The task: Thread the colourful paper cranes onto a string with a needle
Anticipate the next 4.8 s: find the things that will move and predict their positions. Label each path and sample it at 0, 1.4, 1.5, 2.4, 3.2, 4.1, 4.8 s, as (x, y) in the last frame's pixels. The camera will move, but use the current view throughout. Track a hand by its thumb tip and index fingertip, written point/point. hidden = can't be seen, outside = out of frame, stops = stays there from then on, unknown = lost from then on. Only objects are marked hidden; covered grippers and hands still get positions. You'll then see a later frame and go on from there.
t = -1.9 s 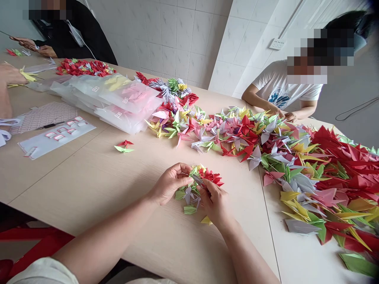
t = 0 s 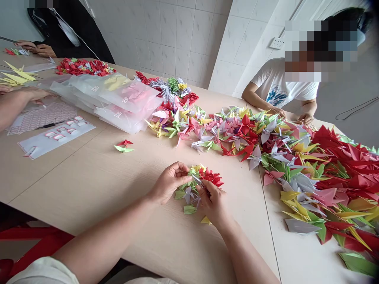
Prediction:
small metal thread snips: (197, 181) (197, 181) (197, 181) (198, 180) (202, 179) (206, 186) (214, 183)
left hand: (192, 178)/(188, 172) (192, 179)/(189, 173) (192, 178)/(188, 172) (191, 177)/(188, 172) (191, 176)/(188, 172) (198, 187)/(198, 183) (197, 183)/(196, 179)
right hand: (199, 187)/(197, 188) (199, 186)/(197, 186) (199, 186)/(198, 187) (200, 186)/(199, 189) (202, 184)/(200, 185) (202, 186)/(203, 192) (207, 181)/(207, 189)

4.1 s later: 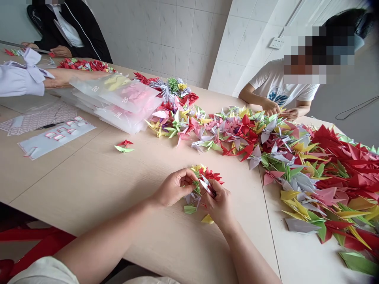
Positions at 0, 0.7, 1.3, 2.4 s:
small metal thread snips: (206, 185) (214, 182) (216, 182) (234, 176)
left hand: (198, 186)/(198, 182) (197, 183)/(196, 179) (195, 179)/(194, 176) (189, 171)/(187, 166)
right hand: (202, 186)/(204, 192) (207, 180)/(207, 189) (209, 179)/(208, 188) (225, 174)/(223, 176)

